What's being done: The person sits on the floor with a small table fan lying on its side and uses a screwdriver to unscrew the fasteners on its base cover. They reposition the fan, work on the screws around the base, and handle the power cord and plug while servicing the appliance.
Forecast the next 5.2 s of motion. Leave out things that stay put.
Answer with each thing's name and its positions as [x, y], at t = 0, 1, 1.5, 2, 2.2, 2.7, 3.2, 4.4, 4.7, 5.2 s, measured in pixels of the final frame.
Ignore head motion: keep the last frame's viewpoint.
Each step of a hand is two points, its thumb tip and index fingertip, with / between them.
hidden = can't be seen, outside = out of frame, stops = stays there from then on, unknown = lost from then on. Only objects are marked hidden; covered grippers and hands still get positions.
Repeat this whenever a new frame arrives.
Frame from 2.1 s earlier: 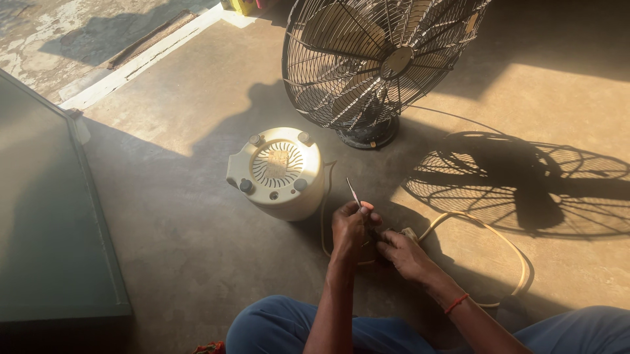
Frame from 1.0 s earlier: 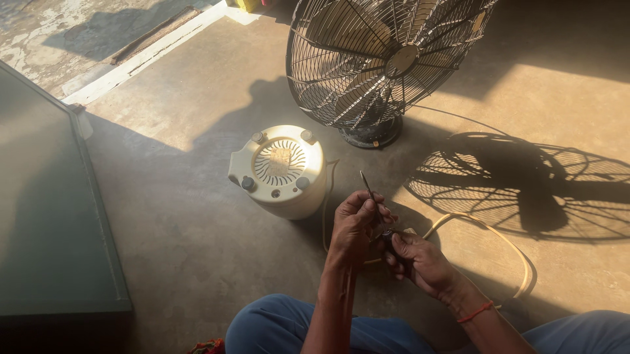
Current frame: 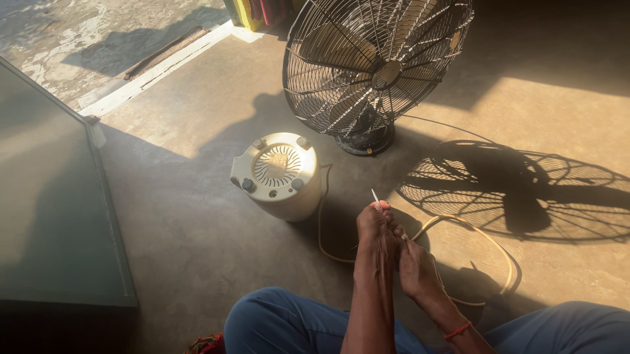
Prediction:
black-handled screwdriver: [390, 228] [394, 201] [392, 203] [388, 211] [384, 213] [386, 215] [388, 216] [389, 223] [383, 223] [367, 203]
left hand: [380, 204]/[388, 205] [371, 206]/[372, 206] [365, 208]/[369, 201] [366, 215]/[369, 208] [366, 215]/[370, 208] [375, 221]/[380, 208] [383, 218]/[385, 210] [353, 200]/[356, 198] [348, 195]/[351, 189] [270, 155]/[250, 138]
right hand: [402, 231]/[392, 248] [408, 199]/[397, 200] [408, 208]/[397, 203] [399, 215]/[393, 209] [395, 216]/[390, 211] [398, 217]/[394, 214] [398, 219]/[392, 215] [403, 226]/[397, 230] [396, 228]/[391, 236] [356, 212]/[358, 218]

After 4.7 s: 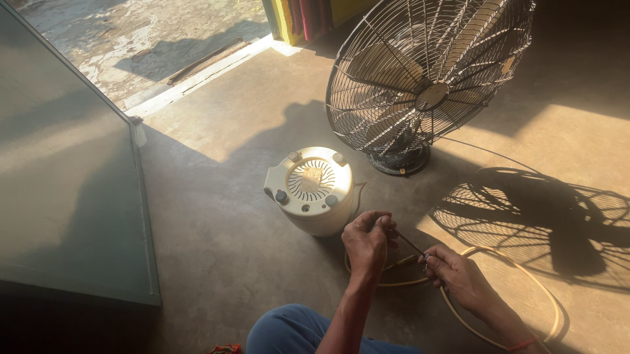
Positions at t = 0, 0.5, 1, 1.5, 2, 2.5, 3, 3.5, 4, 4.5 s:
cream round appliance base with cord: [311, 189] [313, 190] [318, 194] [328, 214] [341, 228] [336, 231] [363, 257] [358, 263] [364, 269] [365, 273]
black-handled screwdriver: [416, 250] [399, 226] [375, 203] [401, 233] [413, 240] [406, 241] [444, 270] [438, 276] [472, 269] [497, 272]
left hand: [382, 217]/[385, 211] [304, 169]/[285, 151] [312, 178]/[297, 158] [323, 208]/[313, 171] [337, 218]/[323, 189] [329, 208]/[320, 191] [353, 226]/[344, 211] [367, 235]/[359, 210] [369, 240]/[377, 210] [380, 255]/[395, 222]
right hand: [429, 256]/[422, 263] [386, 235]/[388, 241] [357, 209]/[361, 198] [383, 237]/[378, 237] [391, 241]/[388, 244] [387, 244]/[378, 242] [420, 272]/[407, 269] [418, 281]/[408, 275] [474, 288]/[471, 258] [511, 285]/[529, 277]

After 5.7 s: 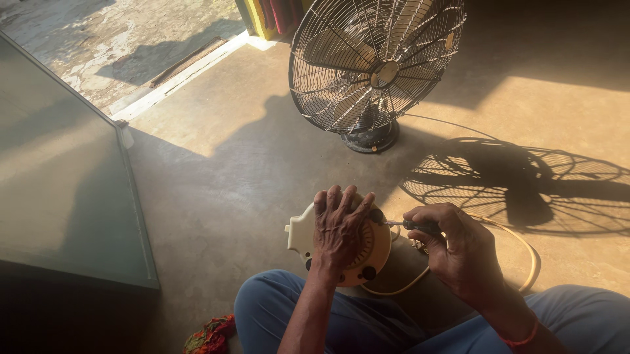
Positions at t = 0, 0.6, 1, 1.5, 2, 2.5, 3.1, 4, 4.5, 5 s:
cream round appliance base with cord: [345, 242] [342, 239] [340, 238] [339, 237] [338, 238] [338, 236] [341, 224] [342, 226] [340, 221] [342, 220]
black-handled screwdriver: [411, 225] [395, 225] [389, 217] [384, 219] [384, 222] [382, 221] [381, 199] [373, 197] [370, 189] [373, 187]
left hand: [358, 228]/[372, 194] [358, 224]/[369, 191] [355, 221]/[366, 189] [356, 226]/[366, 189] [355, 225]/[365, 190] [357, 220]/[365, 188] [358, 199]/[358, 171] [362, 202]/[359, 176] [359, 196]/[354, 171] [358, 196]/[357, 172]
right hand: [410, 232]/[418, 215] [394, 232]/[393, 215] [397, 226]/[384, 202] [395, 232]/[382, 209] [399, 238]/[382, 213] [387, 234]/[374, 208] [402, 168]/[382, 204] [379, 184]/[375, 198] [389, 172]/[387, 181] [376, 172]/[380, 194]

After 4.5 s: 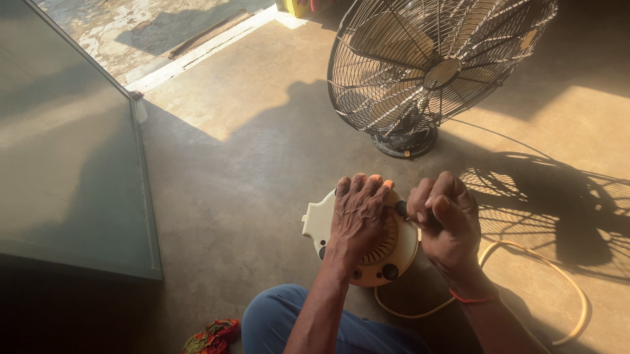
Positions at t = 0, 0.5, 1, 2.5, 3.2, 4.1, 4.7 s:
cream round appliance base with cord: [366, 237] [368, 236] [365, 234] [363, 236] [361, 233] [360, 228] [358, 223]
black-handled screwdriver: [416, 216] [420, 215] [412, 207] [424, 213] [411, 210] [415, 193] [414, 187]
left hand: [391, 212]/[390, 183] [390, 211]/[392, 183] [390, 211]/[389, 182] [386, 210]/[388, 183] [385, 209]/[386, 181] [382, 205]/[384, 178] [380, 198]/[382, 174]
right hand: [447, 202]/[436, 207] [429, 199]/[427, 223] [429, 181]/[416, 197] [438, 190]/[427, 202] [432, 184]/[424, 187] [404, 195]/[416, 182] [410, 190]/[408, 175]

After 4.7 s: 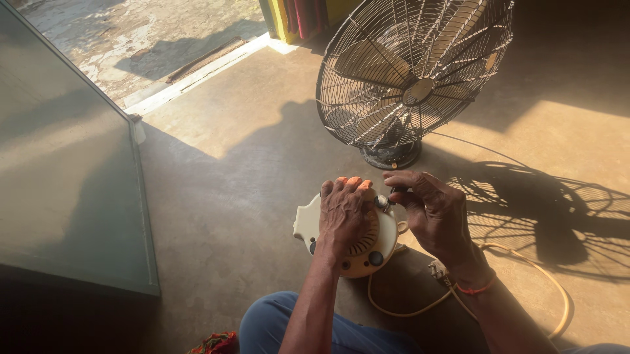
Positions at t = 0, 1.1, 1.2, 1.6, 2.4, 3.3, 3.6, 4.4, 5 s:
black-handled screwdriver: [396, 193] [397, 196] [399, 197] [399, 199] [398, 203] [405, 206] stops
right hand: [393, 195]/[390, 181] [399, 201]/[390, 179] [397, 201]/[390, 179] [398, 205]/[393, 180] [402, 197]/[392, 181] [410, 198]/[401, 184] [406, 200]/[401, 194] [416, 201]/[406, 186] [410, 204]/[399, 187]

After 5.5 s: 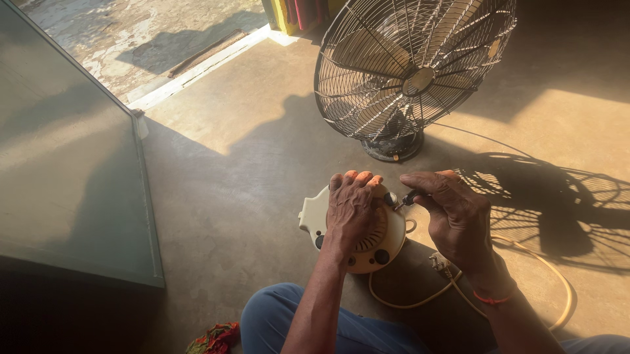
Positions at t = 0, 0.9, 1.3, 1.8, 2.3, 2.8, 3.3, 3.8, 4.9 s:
cream round appliance base with cord: [356, 227] [355, 230] [356, 230] [354, 232] [356, 239] [357, 247] [358, 247] [356, 241] [353, 234]
black-handled screwdriver: [409, 199] [408, 200] [407, 202] [404, 206] [426, 210] [430, 215] [414, 224] [411, 220] [403, 211]
left hand: [379, 206]/[379, 179] [377, 206]/[378, 180] [379, 208]/[379, 181] [376, 211]/[378, 184] [379, 217]/[382, 190] [376, 225]/[384, 195] [380, 223]/[385, 194] [380, 218]/[381, 189] [377, 211]/[378, 184]
right hand: [414, 194]/[405, 174] [405, 201]/[405, 183] [409, 211]/[402, 192] [411, 213]/[396, 190] [437, 205]/[442, 185] [442, 214]/[447, 200] [427, 224]/[420, 216] [418, 223]/[416, 213] [413, 211]/[410, 205]

